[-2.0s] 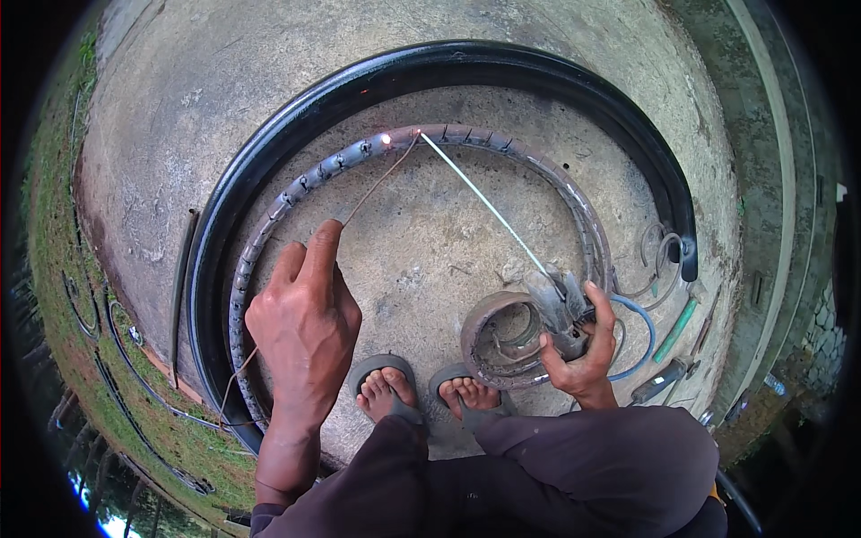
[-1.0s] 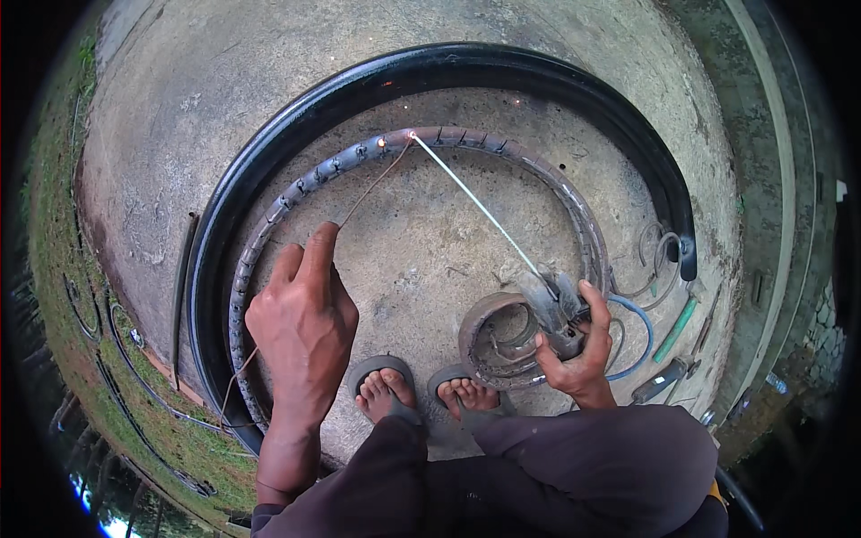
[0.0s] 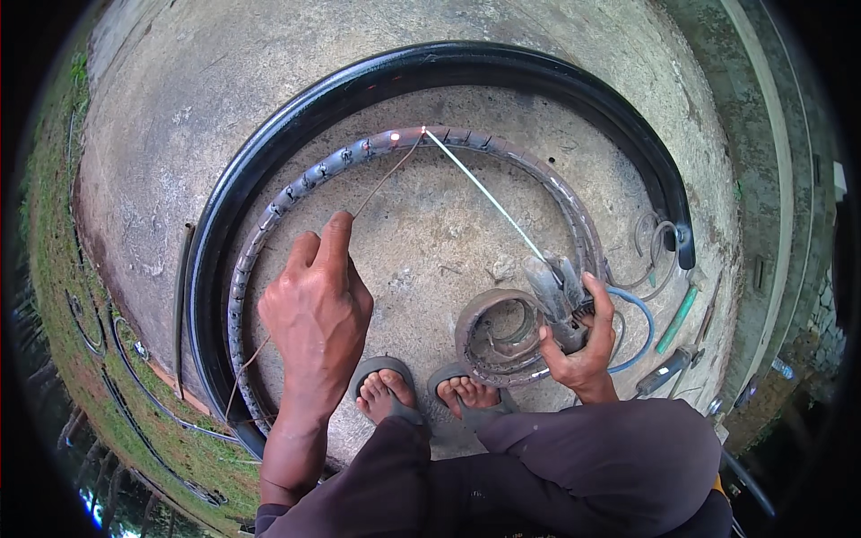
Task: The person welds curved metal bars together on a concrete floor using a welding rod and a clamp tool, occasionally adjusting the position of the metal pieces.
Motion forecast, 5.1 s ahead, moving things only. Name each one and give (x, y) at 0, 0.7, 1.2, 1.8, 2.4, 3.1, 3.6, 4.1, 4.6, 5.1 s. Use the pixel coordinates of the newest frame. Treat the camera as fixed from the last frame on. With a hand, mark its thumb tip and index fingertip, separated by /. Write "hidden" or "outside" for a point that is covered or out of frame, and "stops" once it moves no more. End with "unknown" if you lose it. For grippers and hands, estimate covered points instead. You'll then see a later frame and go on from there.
electrode holder clamp with welding rod: (561, 303) (558, 301) (559, 301) (555, 300) (564, 303) (564, 301) (567, 303) (562, 300) (579, 292) (585, 285)
thin bent filler wire: (339, 234) (340, 233) (340, 233) (341, 231) (356, 228) (363, 226) (362, 228) (361, 226) (360, 226) (358, 218)
left hand: (338, 258)/(345, 217) (342, 277)/(338, 210) (339, 259)/(344, 212) (338, 244)/(345, 219) (354, 247)/(365, 211) (361, 235)/(369, 213) (362, 238)/(371, 214) (361, 233)/(366, 210) (358, 240)/(367, 211) (352, 230)/(359, 209)
right hand: (545, 329)/(590, 273) (544, 331)/(587, 273) (544, 332)/(587, 275) (539, 331)/(583, 273) (551, 334)/(594, 277) (551, 332)/(593, 276) (551, 334)/(595, 277) (549, 333)/(592, 275) (553, 338)/(567, 279) (557, 333)/(585, 265)

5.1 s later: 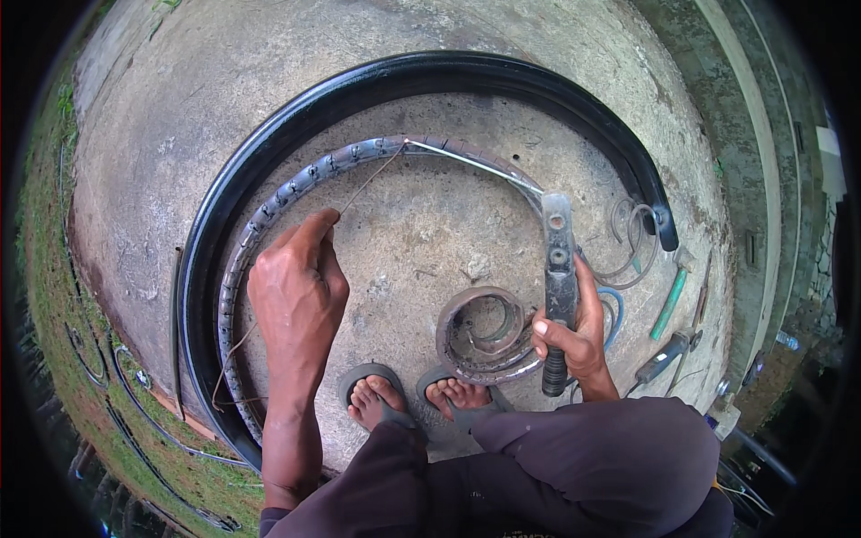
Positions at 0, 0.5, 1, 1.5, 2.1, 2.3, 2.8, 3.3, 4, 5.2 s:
electrode holder clamp with welding rod: (560, 276) (573, 270) (588, 289) (545, 281) (523, 279) (526, 281) (528, 284) (525, 282) (528, 287) (537, 290)
thin bent filler wire: (327, 229) (315, 254) (273, 279) (314, 253) (317, 254) (317, 255) (315, 257) (315, 257) (317, 256) (337, 246)
left hand: (322, 239)/(328, 220) (306, 266)/(311, 246) (268, 285)/(276, 268) (312, 262)/(319, 240) (315, 264)/(320, 244) (317, 266)/(321, 244) (317, 263)/(320, 243) (317, 264)/(320, 244) (317, 265)/(319, 245) (340, 259)/(346, 234)
right hand: (536, 325)/(559, 256) (552, 322)/(560, 257) (557, 338)/(576, 268) (536, 326)/(579, 265) (522, 320)/(562, 258) (522, 323)/(561, 261) (524, 327)/(565, 263) (520, 324)/(561, 259) (522, 324)/(563, 264) (525, 327)/(568, 267)

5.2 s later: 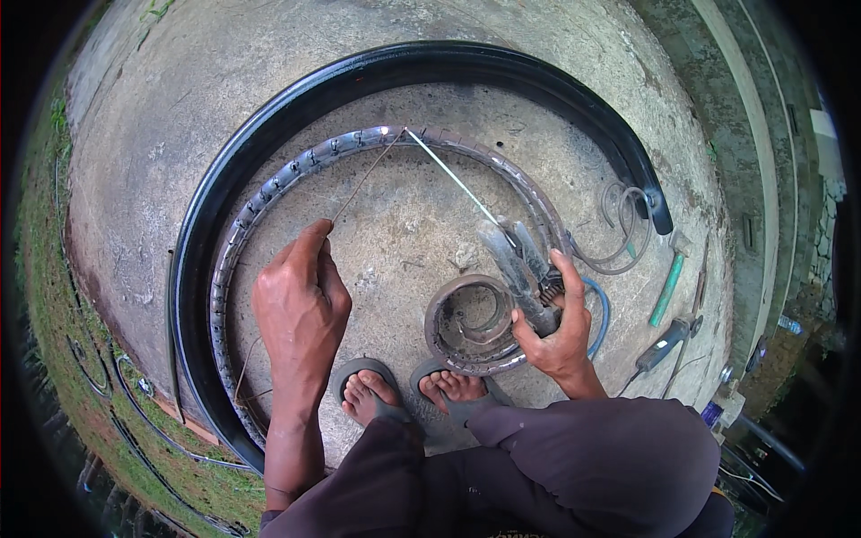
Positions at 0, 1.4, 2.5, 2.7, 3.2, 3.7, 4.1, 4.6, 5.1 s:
electrode holder clamp with welding rod: (525, 276) (526, 273) (547, 265) (519, 299) (524, 276) (515, 275) (531, 278) stops
thin bent filler wire: (319, 238) (323, 236) (324, 234) (315, 238) (321, 233) (320, 235) (327, 234) (341, 229) (340, 230)
left hand: (322, 250)/(327, 225) (325, 252)/(328, 221) (324, 250)/(329, 224) (314, 252)/(321, 228) (325, 246)/(329, 224) (323, 250)/(325, 220) (330, 248)/(335, 223) (346, 239)/(350, 215) (344, 248)/(346, 214)
right hand: (515, 315)/(555, 251) (517, 310)/(558, 247) (518, 319)/(546, 254) (531, 307)/(571, 261) (517, 309)/(556, 249) (515, 311)/(553, 249) (521, 309)/(564, 250) stops

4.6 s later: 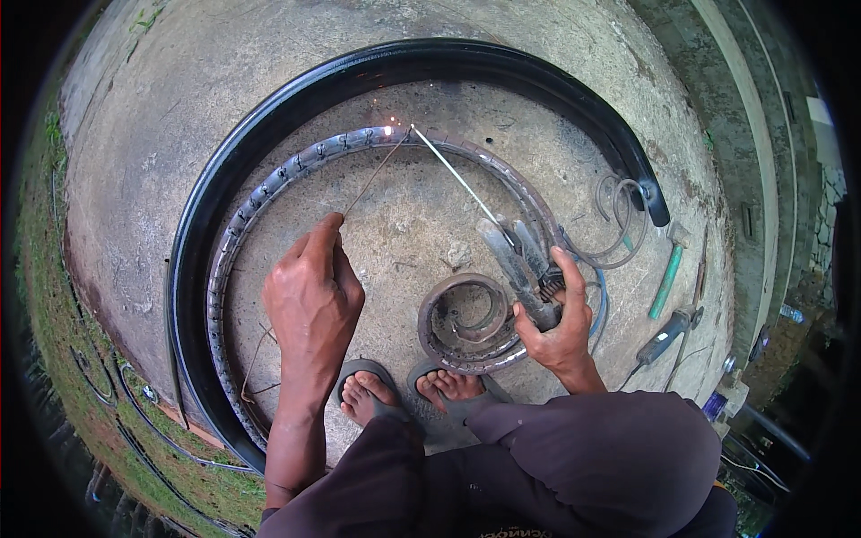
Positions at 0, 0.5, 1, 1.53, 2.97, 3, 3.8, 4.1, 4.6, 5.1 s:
electrode holder clamp with welding rod: (525, 273) (524, 274) (521, 272) (528, 272) (566, 288) (568, 293) (632, 334) (630, 350) (608, 344) (615, 344)
thin bent filler wire: (330, 233) (328, 235) (331, 229) (334, 231) (340, 249) (346, 252) (299, 272) (300, 239) stops
left hand: (334, 243)/(337, 219) (332, 252)/(333, 218) (334, 239)/(338, 216) (337, 252)/(336, 215) (357, 259)/(366, 230) (363, 264)/(373, 235) (317, 293)/(317, 264) (370, 290)/(363, 250) (420, 305)/(411, 269) (421, 302)/(412, 268)
right hand: (516, 308)/(557, 248) (516, 308)/(556, 247) (515, 308)/(553, 246) (516, 309)/(555, 248) (544, 322)/(592, 270) (548, 326)/(595, 275) (611, 334)/(636, 312) (635, 326)/(625, 328) (608, 328)/(603, 333) (599, 329)/(618, 328)

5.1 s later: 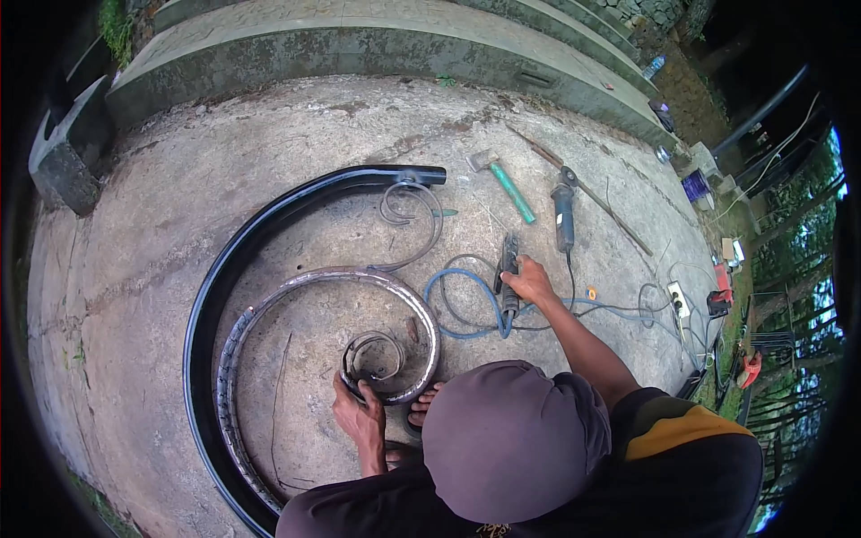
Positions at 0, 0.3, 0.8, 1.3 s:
right hand: (501, 276)/(519, 258) (469, 240)/(477, 213) (719, 422)/(708, 398) (702, 204)/(682, 174)

